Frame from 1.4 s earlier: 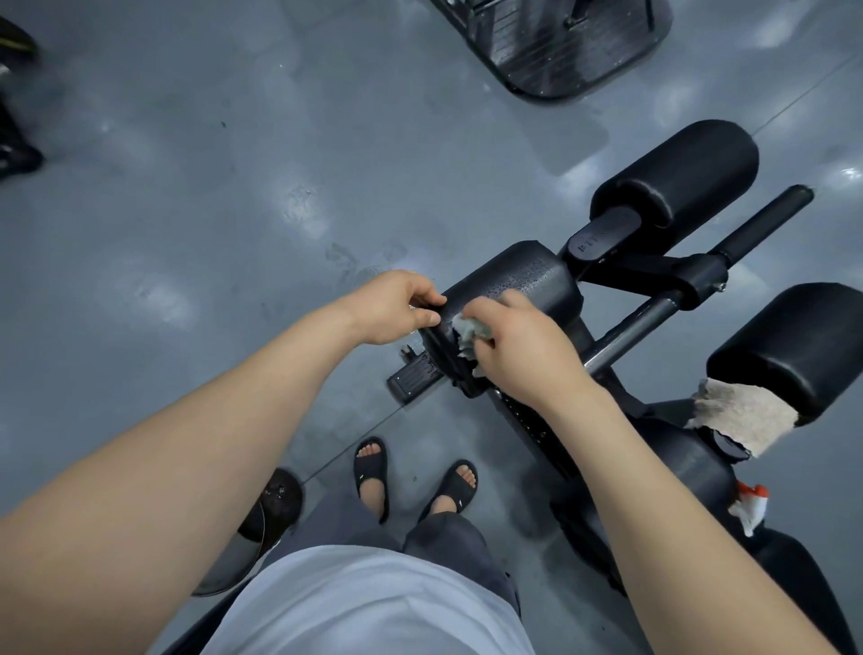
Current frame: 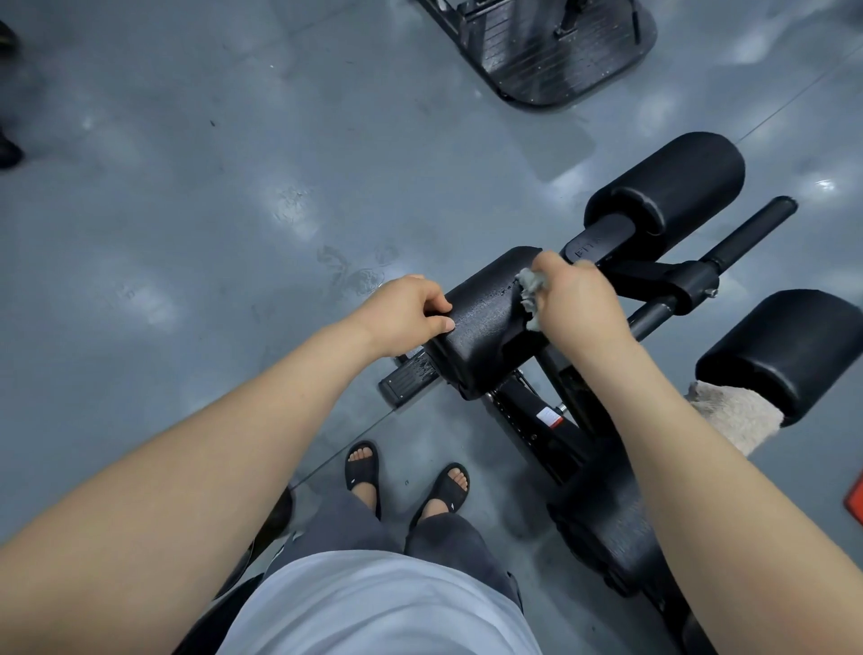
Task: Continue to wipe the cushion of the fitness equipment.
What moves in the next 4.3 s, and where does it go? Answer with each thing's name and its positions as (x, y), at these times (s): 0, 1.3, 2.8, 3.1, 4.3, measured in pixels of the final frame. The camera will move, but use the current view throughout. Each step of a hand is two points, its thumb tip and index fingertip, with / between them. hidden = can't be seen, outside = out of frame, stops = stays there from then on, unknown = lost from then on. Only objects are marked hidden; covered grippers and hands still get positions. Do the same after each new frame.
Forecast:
pale green cloth: (530, 294) (551, 267) (536, 293) (546, 294) (524, 275)
left hand: (449, 323)/(445, 312) (460, 336)/(455, 325) (463, 343)/(457, 316) (453, 335)/(444, 305) (449, 328)/(438, 309)
right hand: (552, 302)/(545, 278) (572, 284)/(573, 283) (559, 295)/(545, 284) (565, 291)/(552, 267) (527, 281)/(523, 258)

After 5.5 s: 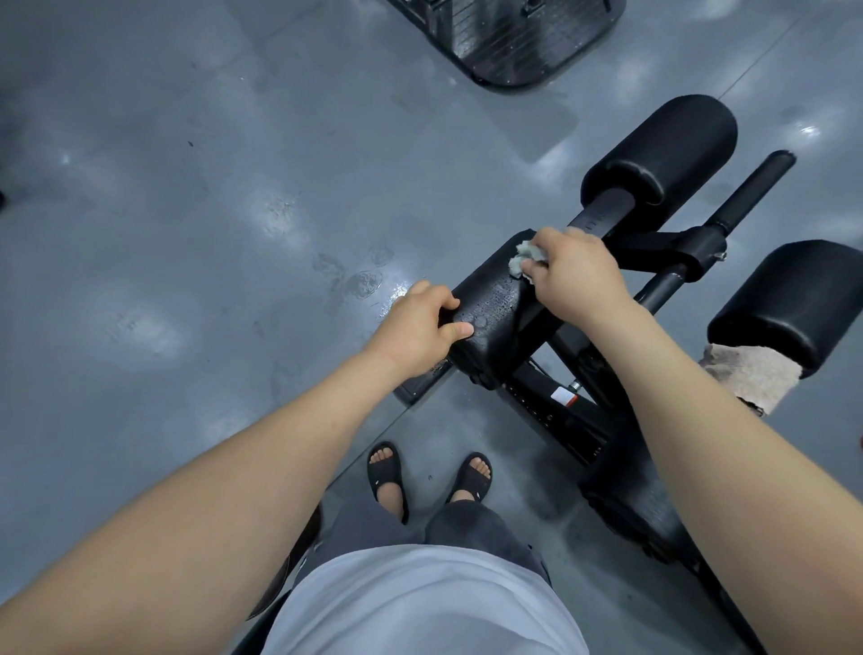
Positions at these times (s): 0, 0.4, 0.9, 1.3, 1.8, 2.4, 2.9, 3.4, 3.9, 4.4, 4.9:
pale green cloth: (526, 259) (527, 277) (492, 319) (474, 329) (475, 335) (499, 294) (527, 265) (493, 317) (530, 263) (524, 274) (543, 239)
left hand: (467, 325)/(453, 305) (470, 326)/(456, 308) (453, 315)/(456, 314) (444, 312)/(451, 311) (445, 315)/(455, 312) (447, 321)/(462, 313) (451, 323)/(464, 314) (441, 301)/(451, 294) (453, 311)/(451, 308) (455, 314)/(453, 309) (471, 325)/(466, 316)
right hand: (528, 260)/(541, 255) (529, 281)/(539, 271) (499, 327)/(508, 313) (484, 344)/(498, 336) (480, 346)/(495, 336) (503, 297)/(522, 292) (530, 263)/(551, 256) (496, 321)/(512, 315) (537, 260)/(550, 257) (530, 278)/(538, 270) (547, 236)/(564, 241)

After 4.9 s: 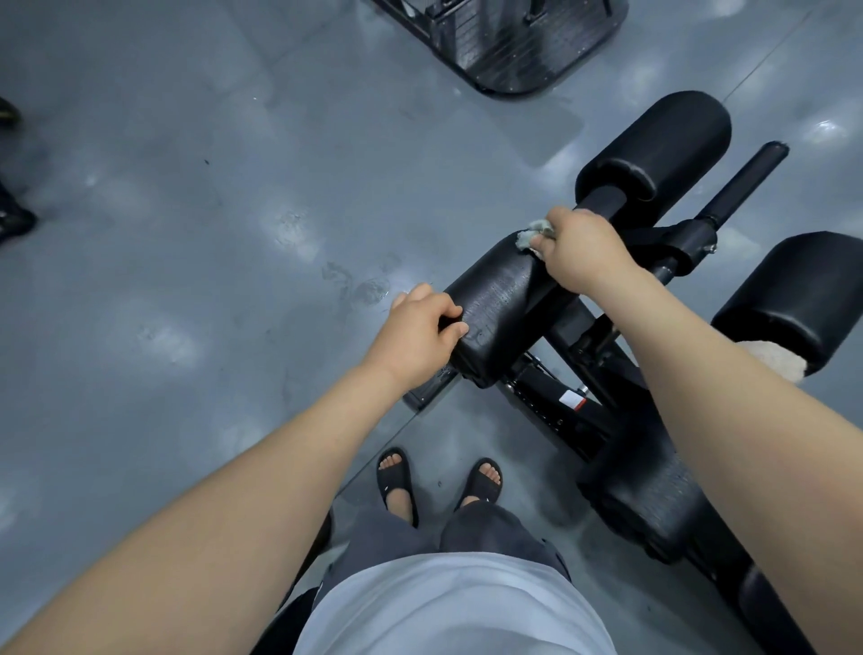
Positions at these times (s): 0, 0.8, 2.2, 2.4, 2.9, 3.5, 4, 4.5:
pale green cloth: (533, 236) (517, 259) (520, 270) (520, 253) (525, 245) (525, 241) (528, 245) (530, 258)
left hand: (461, 322)/(456, 314) (467, 325)/(459, 314) (441, 324)/(444, 311) (442, 324)/(443, 312) (450, 331)/(450, 320) (452, 333)/(452, 321) (451, 335)/(452, 324) (439, 323)/(443, 317)
right hand: (536, 233)/(553, 238) (523, 259)/(538, 253) (523, 271)/(524, 255) (526, 255)/(530, 243) (536, 243)/(541, 242) (535, 239)/(540, 237) (537, 250)/(543, 231) (538, 263)/(548, 254)

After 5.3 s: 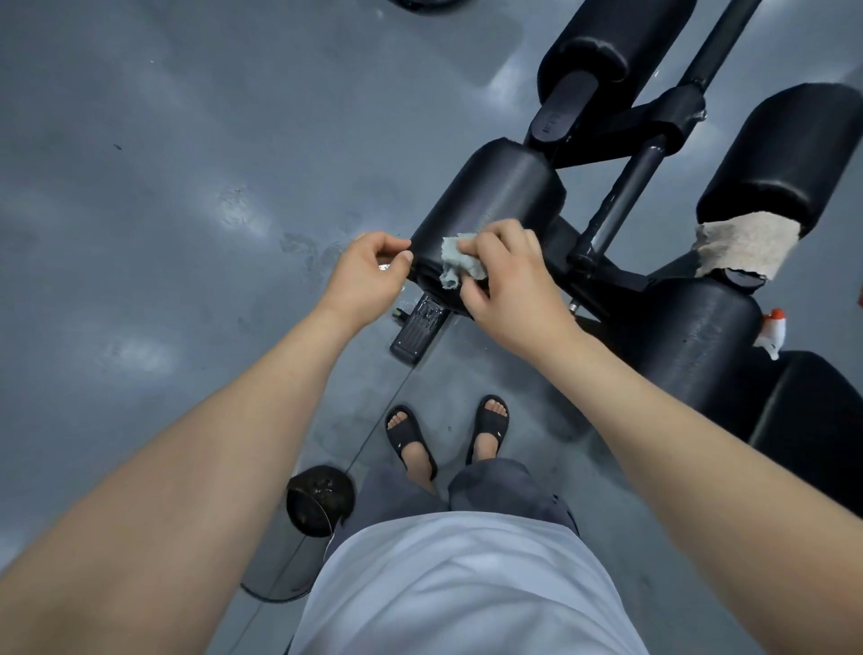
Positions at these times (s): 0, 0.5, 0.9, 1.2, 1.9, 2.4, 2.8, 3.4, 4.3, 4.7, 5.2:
pale green cloth: (458, 261) (477, 266) (471, 228) (471, 223) (460, 251) (446, 267) (471, 209) (439, 270) (461, 239) (461, 222) (466, 198)
left hand: (405, 254)/(410, 250) (402, 257)/(412, 257) (402, 255)/(411, 261) (397, 254)/(409, 261) (417, 262)/(430, 262) (396, 254)/(417, 247) (405, 261)/(431, 256) (374, 267)/(408, 248) (376, 263)/(417, 246) (383, 262)/(419, 248) (447, 196)/(438, 194)
right hand: (471, 278)/(471, 254) (501, 281)/(490, 253) (492, 253)/(489, 224) (505, 250)/(492, 219) (483, 274)/(472, 251) (471, 280)/(455, 261) (505, 220)/(493, 203) (468, 285)/(451, 274) (489, 248)/(475, 231) (473, 233)/(467, 208) (459, 179)/(481, 184)

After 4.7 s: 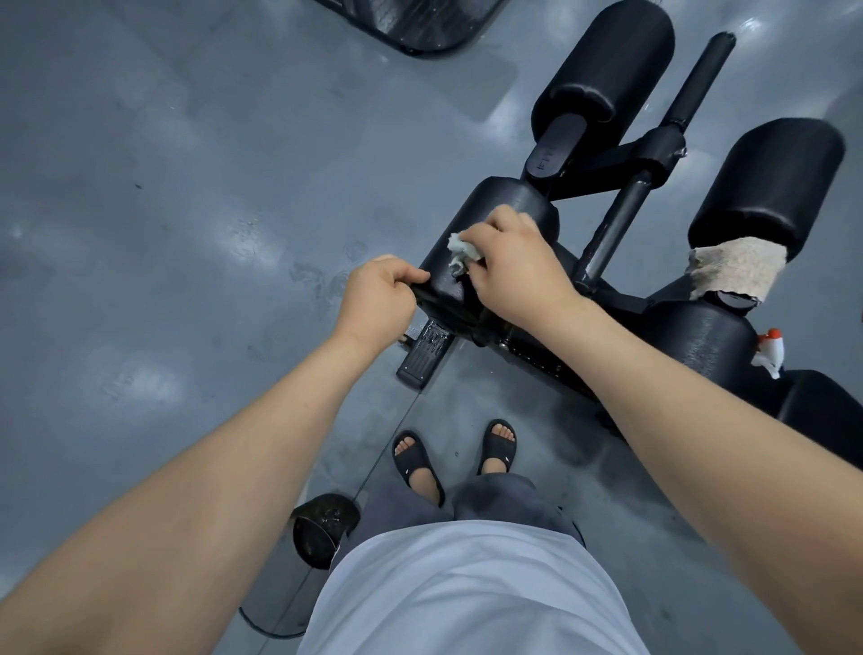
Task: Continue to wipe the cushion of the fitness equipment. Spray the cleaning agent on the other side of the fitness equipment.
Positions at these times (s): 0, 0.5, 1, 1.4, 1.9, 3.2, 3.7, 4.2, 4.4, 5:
pale green cloth: (462, 253) (466, 232) (528, 214) (660, 197) (595, 245) stops
green spray bottle: (769, 355) (769, 355) (769, 355) (769, 355) (769, 355) (793, 369) outside (820, 161) (811, 147) (789, 146)
black padded roller: (485, 251) (500, 266) stops
left hand: (390, 290)/(424, 277) (449, 231)/(440, 229) (432, 197)/(459, 196) (551, 110)/(570, 122) (566, 191)/(553, 169) (768, 279)/(762, 266) outside/(840, 209) (821, 237)/(750, 183) (785, 193)/(726, 160) (574, 84)/(569, 86)
right hand: (474, 263)/(468, 239) (459, 215)/(480, 219) (622, 133)/(606, 164) (743, 120)/(674, 159) (675, 259)/(659, 244) (819, 350)/(823, 359) outside outside (845, 78)/(827, 71) (763, 70)/(731, 59)

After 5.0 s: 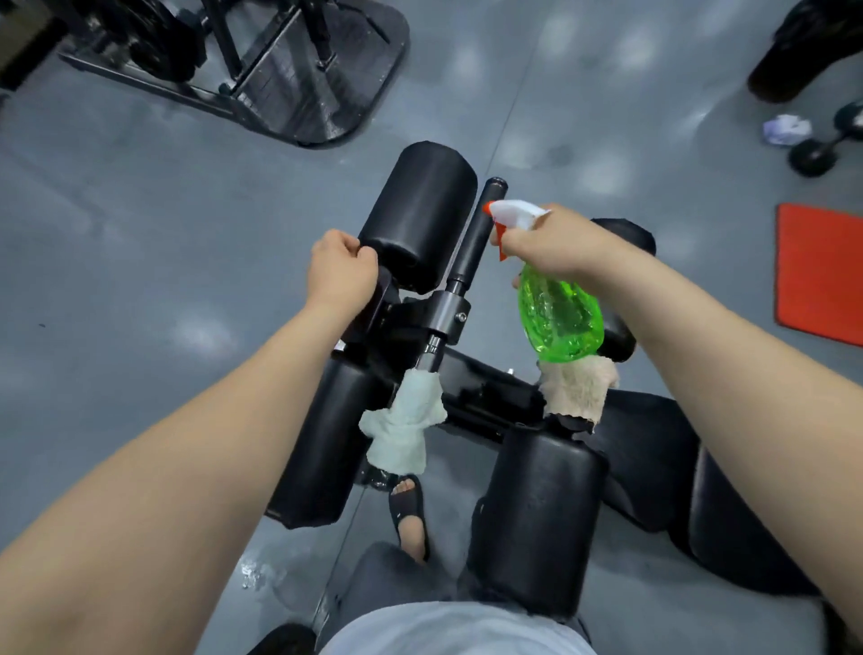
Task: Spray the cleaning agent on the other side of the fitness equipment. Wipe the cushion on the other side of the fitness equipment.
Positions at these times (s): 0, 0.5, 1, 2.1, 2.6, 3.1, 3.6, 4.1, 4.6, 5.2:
green spray bottle: (554, 300) (562, 257) (542, 256) (547, 248) (556, 248) (552, 276) (588, 325) (719, 413) (658, 444) (644, 444)
left hand: (360, 252)/(360, 250) (389, 250)/(366, 241) (375, 240)/(358, 242) (396, 244)/(367, 244) (389, 240)/(363, 247) (377, 234)/(359, 244) (388, 255)/(384, 259) (573, 346)/(578, 351) (585, 404)/(602, 386) (589, 397)/(602, 384)
right hand: (505, 241)/(478, 231) (512, 197)/(480, 173) (483, 199)/(456, 176) (492, 201)/(461, 189) (499, 197)/(471, 183) (493, 225)/(464, 217) (562, 215)/(576, 232) (737, 328)/(735, 351) (669, 426)/(670, 429) (666, 430)/(661, 431)

